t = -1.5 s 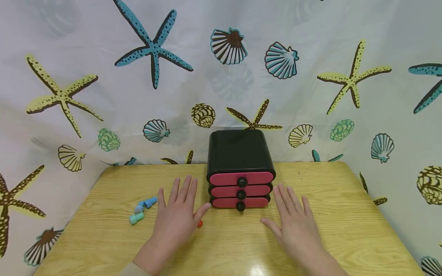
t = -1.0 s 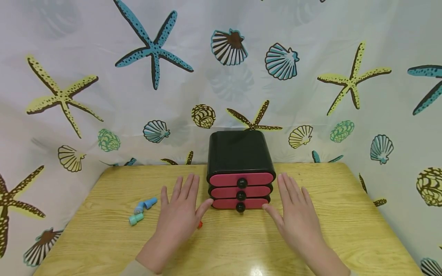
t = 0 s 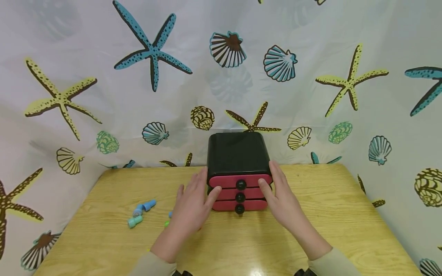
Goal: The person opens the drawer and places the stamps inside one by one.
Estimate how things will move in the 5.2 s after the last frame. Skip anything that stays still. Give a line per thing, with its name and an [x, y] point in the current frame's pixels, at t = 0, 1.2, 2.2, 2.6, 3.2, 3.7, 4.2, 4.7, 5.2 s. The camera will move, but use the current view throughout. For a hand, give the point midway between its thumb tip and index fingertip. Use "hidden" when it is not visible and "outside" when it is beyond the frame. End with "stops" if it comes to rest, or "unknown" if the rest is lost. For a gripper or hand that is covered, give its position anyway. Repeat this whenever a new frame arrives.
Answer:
pink drawer with black knob: [240, 182] [246, 183] [247, 182] [247, 182] [247, 182] [247, 182] [247, 185] [248, 190] [247, 193]
left hand: [203, 173] [209, 173] [219, 183] [229, 186] [235, 185] [237, 179] [237, 182] [238, 189] [238, 193]
right hand: [249, 167] [255, 166] [251, 143] [247, 140] stops

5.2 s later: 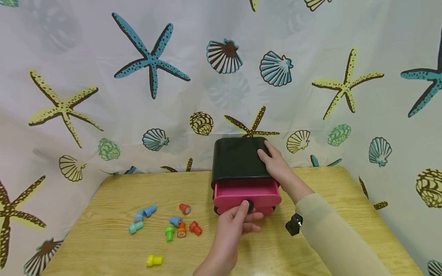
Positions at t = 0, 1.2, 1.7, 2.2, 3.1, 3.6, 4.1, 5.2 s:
left hand: [237, 197] [240, 212] [239, 217] [239, 218] [233, 220] [219, 221] [204, 221] [166, 226]

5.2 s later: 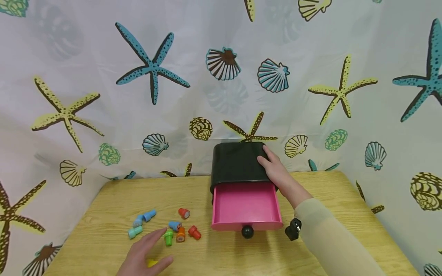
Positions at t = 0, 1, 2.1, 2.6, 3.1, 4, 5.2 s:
yellow stamp: [152, 263] [152, 263] [153, 264] [166, 242] [192, 215] [226, 204] [235, 221]
left hand: [165, 230] [154, 246] [151, 249] [163, 234] [187, 207] [216, 199] [202, 192]

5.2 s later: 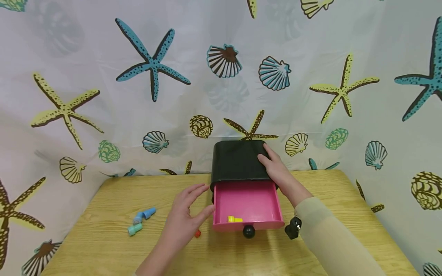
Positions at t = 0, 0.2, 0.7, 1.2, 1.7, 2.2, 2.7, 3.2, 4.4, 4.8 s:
mint green stamp: [135, 229] [135, 229] [135, 229] [135, 229] [135, 229] [135, 229] [135, 229] [136, 230] [170, 205] [191, 200]
left hand: [202, 190] [190, 191] [164, 195] [143, 202] [128, 210] [128, 215] [131, 219] [134, 221] [164, 202] [182, 197]

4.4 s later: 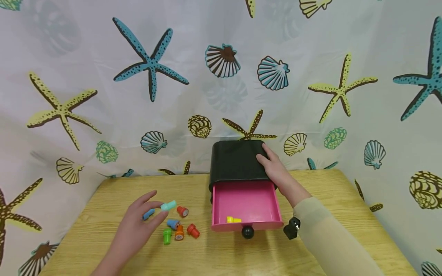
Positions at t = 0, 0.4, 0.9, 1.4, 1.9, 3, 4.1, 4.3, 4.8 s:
mint green stamp: [168, 205] [190, 200] [210, 198] [218, 199] [221, 199] [224, 201] [224, 216] stops
left hand: [162, 203] [181, 198] [199, 196] [207, 196] [208, 196] [212, 197] [201, 191] [193, 190] [172, 189]

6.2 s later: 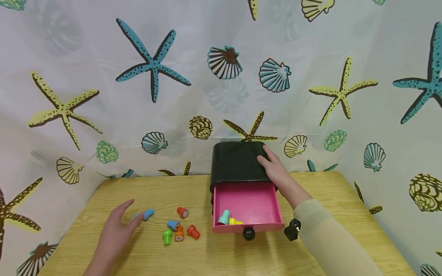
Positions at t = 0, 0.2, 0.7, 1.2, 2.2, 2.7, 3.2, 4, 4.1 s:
light blue stamp: [135, 218] [135, 218] [135, 218] [136, 219] [137, 220] [136, 219] [137, 211] [171, 195] [179, 196]
left hand: [136, 199] [135, 201] [140, 203] [141, 205] [135, 212] [133, 212] [135, 205] [166, 192] [173, 192]

